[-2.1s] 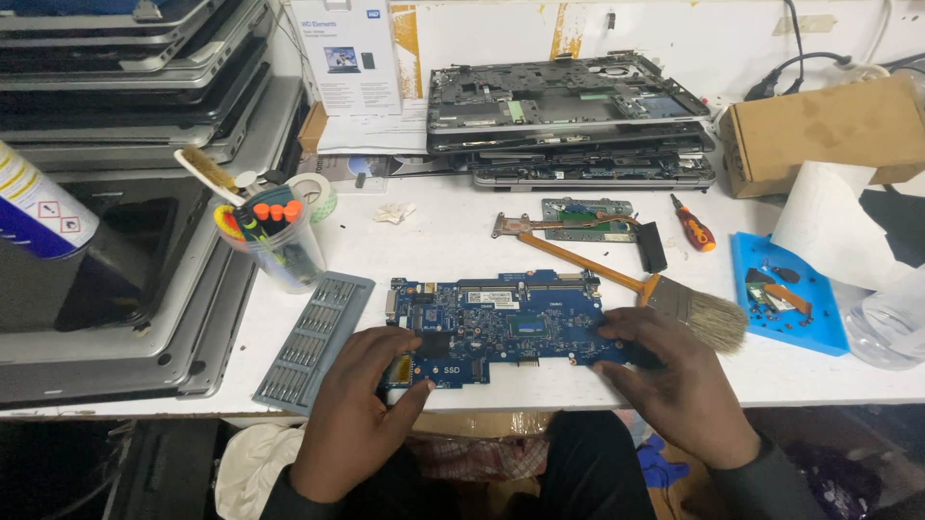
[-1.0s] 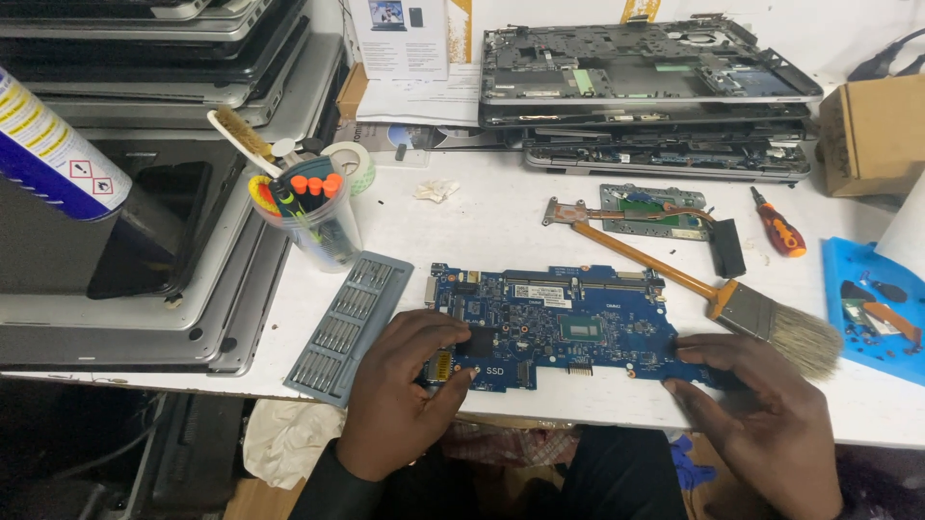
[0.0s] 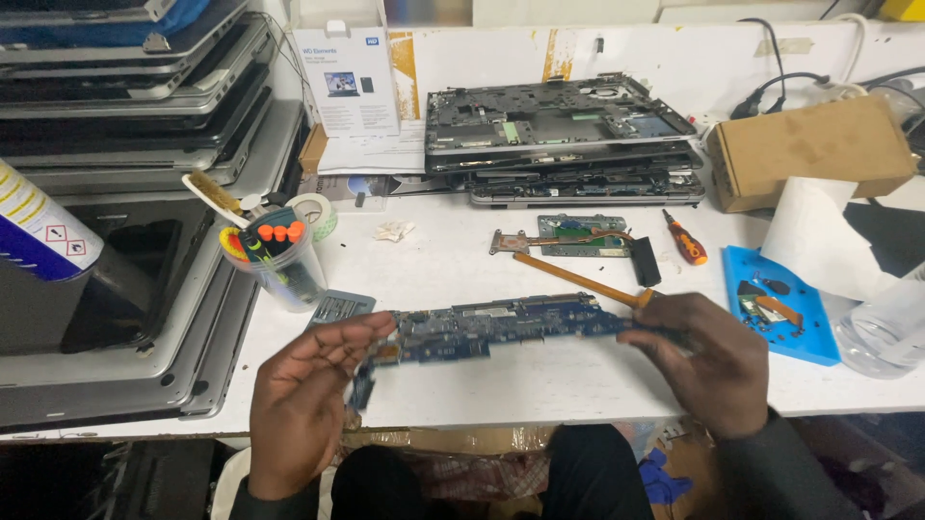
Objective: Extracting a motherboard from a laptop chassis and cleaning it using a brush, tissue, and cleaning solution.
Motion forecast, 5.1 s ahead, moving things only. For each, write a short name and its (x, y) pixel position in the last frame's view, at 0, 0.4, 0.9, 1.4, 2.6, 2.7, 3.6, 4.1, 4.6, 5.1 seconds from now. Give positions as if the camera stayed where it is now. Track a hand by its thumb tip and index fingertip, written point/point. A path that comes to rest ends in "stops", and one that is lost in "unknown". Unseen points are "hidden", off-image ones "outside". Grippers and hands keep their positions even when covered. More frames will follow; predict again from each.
blue laptop motherboard: (506, 328) (497, 284) (512, 323) (518, 325) (537, 367) stops
white toothbrush: (230, 212) (230, 212) (230, 212) (230, 212) (230, 212) (230, 212) (178, 158) (444, 408) (811, 422) outside
clear plastic bottle of cleaning solution: (889, 326) (889, 326) (889, 326) (889, 326) (889, 326) (889, 326) (889, 326) (889, 326) (889, 326) outside
left hand: (354, 362)/(369, 334) (372, 273)/(359, 234) (379, 272)/(363, 245) (379, 287)/(362, 252) (396, 426)/(416, 419) (384, 433)/(415, 402) (109, 108)/(111, 88) (420, 394)/(444, 373) (428, 404)/(434, 420) (440, 394)/(424, 348)
right hand: (616, 344)/(644, 322) (620, 231)/(630, 223) (671, 276)/(668, 250) (691, 294)/(701, 261) (703, 421)/(672, 390) (706, 413)/(667, 388) (724, 417)/(719, 402) (679, 427)/(671, 413) (777, 402)/(739, 395) (901, 297)/outside

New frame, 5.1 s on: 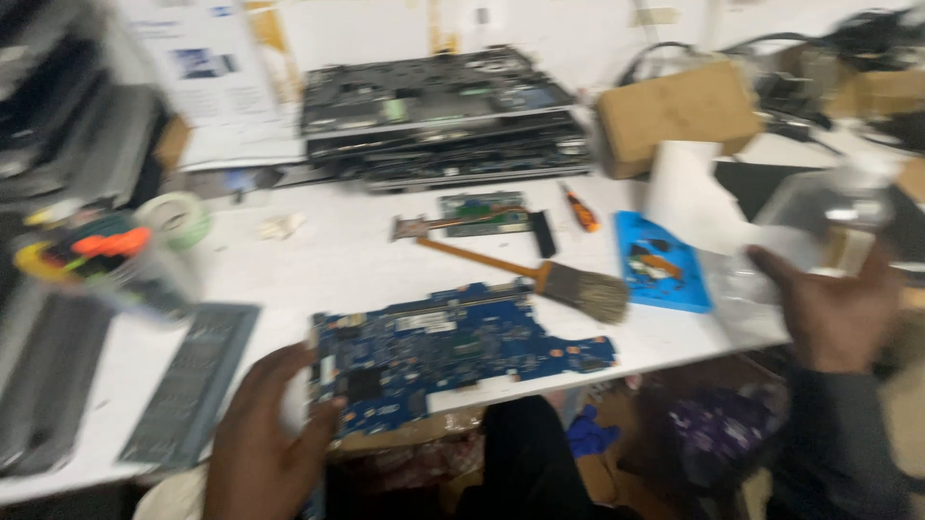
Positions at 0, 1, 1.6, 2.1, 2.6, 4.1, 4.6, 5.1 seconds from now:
blue laptop motherboard: (441, 351) (302, 433) (302, 433) (447, 361) (455, 360) stops
white toothbrush: (846, 248) (487, 361) (471, 312) (517, 417) (575, 400) (546, 384) (561, 382) (564, 383)
clear plastic bottle of cleaning solution: (802, 238) (400, 362) (297, 315) (147, 351) (121, 361) (226, 252) (251, 253) (268, 254)
left hand: (334, 401)/(313, 355) (355, 443)/(335, 348) (249, 312)/(298, 275) (133, 370)/(183, 305) (119, 374)/(140, 354) (292, 301)/(250, 244) (310, 302)/(275, 246) (321, 302)/(290, 249)
right hand: (754, 245)/(815, 226) (448, 375)/(391, 301) (434, 323)/(431, 296) (551, 415)/(465, 384) (545, 419)/(527, 385) (501, 394)/(492, 375) (516, 393)/(505, 379) (519, 388)/(509, 381)

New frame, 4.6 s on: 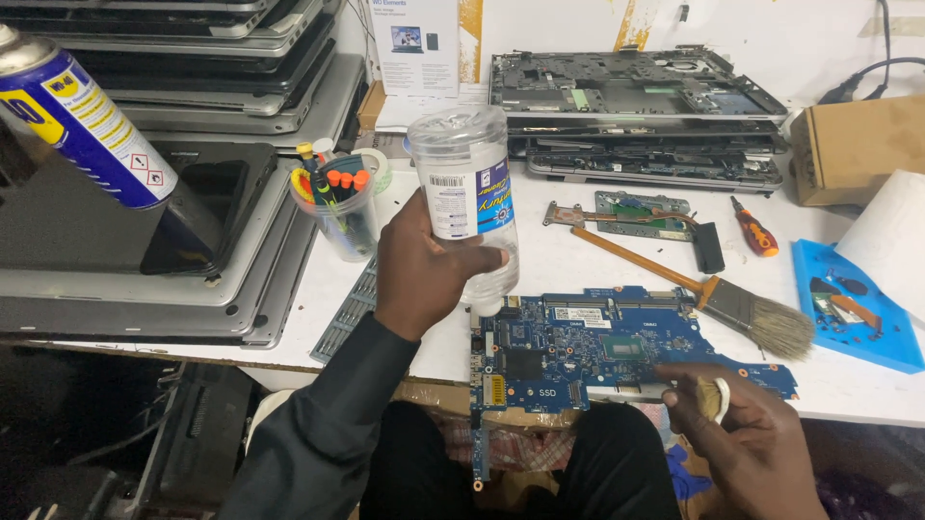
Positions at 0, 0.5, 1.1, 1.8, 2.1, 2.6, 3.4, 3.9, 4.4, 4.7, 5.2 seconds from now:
blue laptop motherboard: (600, 347) (600, 347) (600, 347) (600, 347) (600, 347) (600, 347) (592, 372) (640, 394) (647, 379) (627, 359) (625, 355)
white toothbrush: (715, 399) (718, 401) (710, 406) (708, 405) (715, 407) (712, 405) (658, 420) (714, 488) (601, 283) (586, 266) (579, 256)
clear plastic bottle of cleaning solution: (470, 205) (485, 208) (486, 212) (473, 197) (478, 181) (474, 193) (482, 191) stops
left hand: (502, 259)/(478, 205) (512, 261)/(489, 209) (515, 264)/(489, 211) (505, 247)/(481, 208) (508, 190)/(498, 188) (499, 191)/(491, 175) (419, 384)/(413, 399) (529, 438)/(537, 376) (536, 400)/(539, 303) (520, 388)/(526, 292) (515, 381)/(513, 286)
right hand: (669, 394)/(656, 379) (673, 391)/(658, 382) (664, 397)/(649, 379) (661, 401)/(648, 386) (669, 404)/(656, 388) (669, 411)/(664, 385) (584, 410)/(598, 409) (688, 519)/(661, 457) (606, 299)/(591, 275) (601, 261)/(578, 253) (589, 262)/(576, 240)

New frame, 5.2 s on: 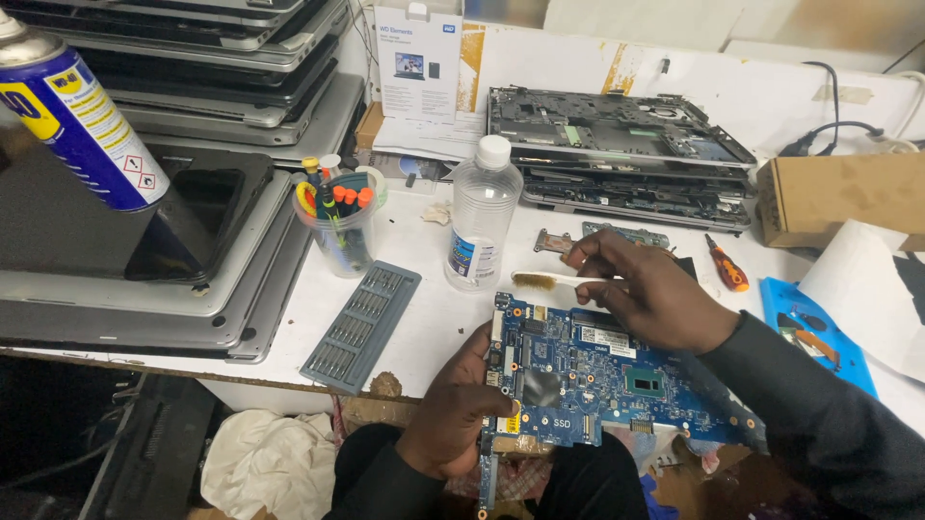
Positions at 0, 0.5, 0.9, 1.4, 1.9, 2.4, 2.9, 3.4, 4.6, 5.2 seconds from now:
white toothbrush: (575, 282) (565, 294) (547, 298) (546, 275) (541, 303) (543, 311) (541, 309) (545, 298) (631, 168) (623, 115)
clear plastic bottle of cleaning solution: (483, 217) (483, 217) (483, 217) (483, 217) (483, 217) (483, 217) (483, 217) (483, 217) (483, 217) (544, 127)
left hand: (512, 401)/(510, 307) (513, 398)/(511, 306) (513, 401)/(499, 315) (512, 409)/(526, 309) (514, 411)/(525, 310) (513, 408)/(502, 302) (518, 410)/(510, 301) (515, 409)/(500, 307) (521, 401)/(499, 308) (529, 393)/(533, 341)
right hand: (585, 288)/(573, 266) (566, 300)/(562, 296) (553, 292)/(544, 296) (551, 262)/(542, 270) (538, 287)/(540, 300) (552, 290)/(542, 307) (543, 304)/(541, 310) (554, 286)/(547, 296) (559, 195)/(570, 165) (536, 163)/(552, 110)

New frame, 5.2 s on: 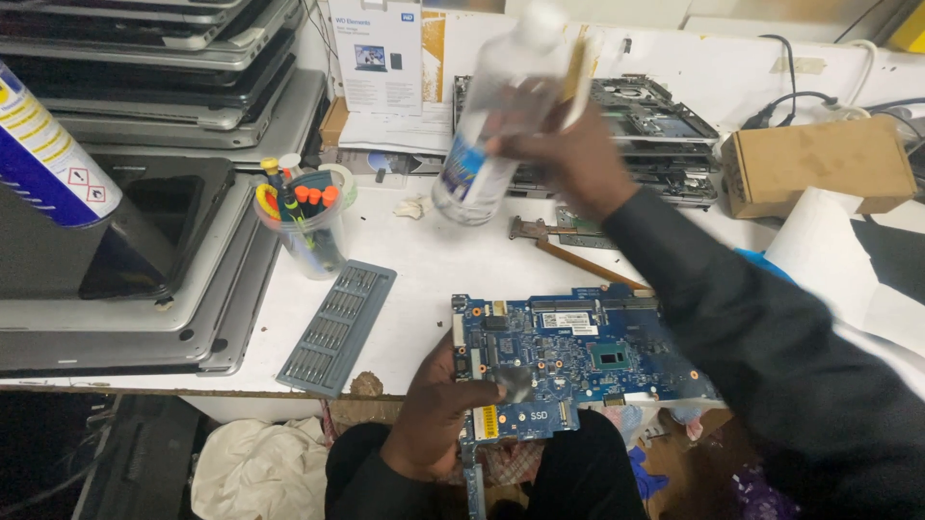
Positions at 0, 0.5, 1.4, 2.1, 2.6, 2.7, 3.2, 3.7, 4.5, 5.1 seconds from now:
white toothbrush: (575, 98) (666, 286) (627, 276) (642, 296) (649, 307) (644, 295) (640, 293) (657, 280) (577, 237) (551, 372)
clear plastic bottle of cleaning solution: (499, 116) (636, 287) (628, 261) (633, 280) (641, 287) (637, 281) (633, 280) (636, 286) (518, 214) (518, 214)
left hand: (503, 385)/(505, 332) (496, 374)/(494, 305) (498, 378)/(502, 321) (498, 378)/(502, 319) (497, 374)/(497, 318) (498, 379)/(503, 322) (497, 378)/(504, 323) (493, 374)/(505, 321) (477, 337)/(488, 329) (480, 340)/(495, 323)
right hand: (492, 152)/(505, 97) (654, 329)/(616, 238) (655, 247)/(606, 224) (679, 257)/(631, 244) (695, 273)/(644, 249) (679, 261)/(640, 242) (671, 260)/(633, 243) (678, 315)/(618, 240) (553, 269)/(564, 210) (599, 441)/(565, 374)

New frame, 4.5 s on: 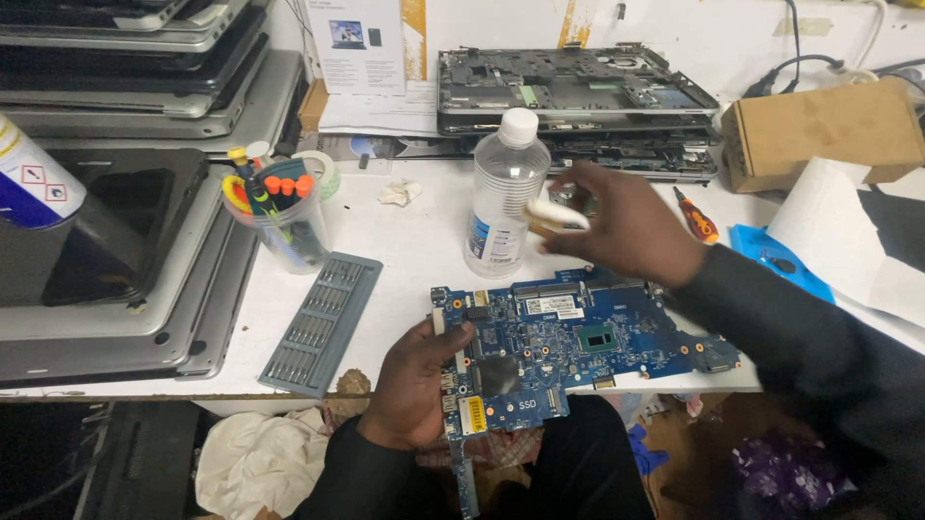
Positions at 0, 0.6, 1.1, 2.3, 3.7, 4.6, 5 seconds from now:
white toothbrush: (567, 217) (543, 358) (520, 316) (511, 296) (513, 338) (528, 332) (511, 333)
right hand: (543, 251)/(553, 189) (593, 426)/(557, 360) (568, 394)/(537, 317) (556, 376)/(520, 294) (568, 426)/(528, 340) (571, 427)/(541, 332) (549, 411)/(524, 333)

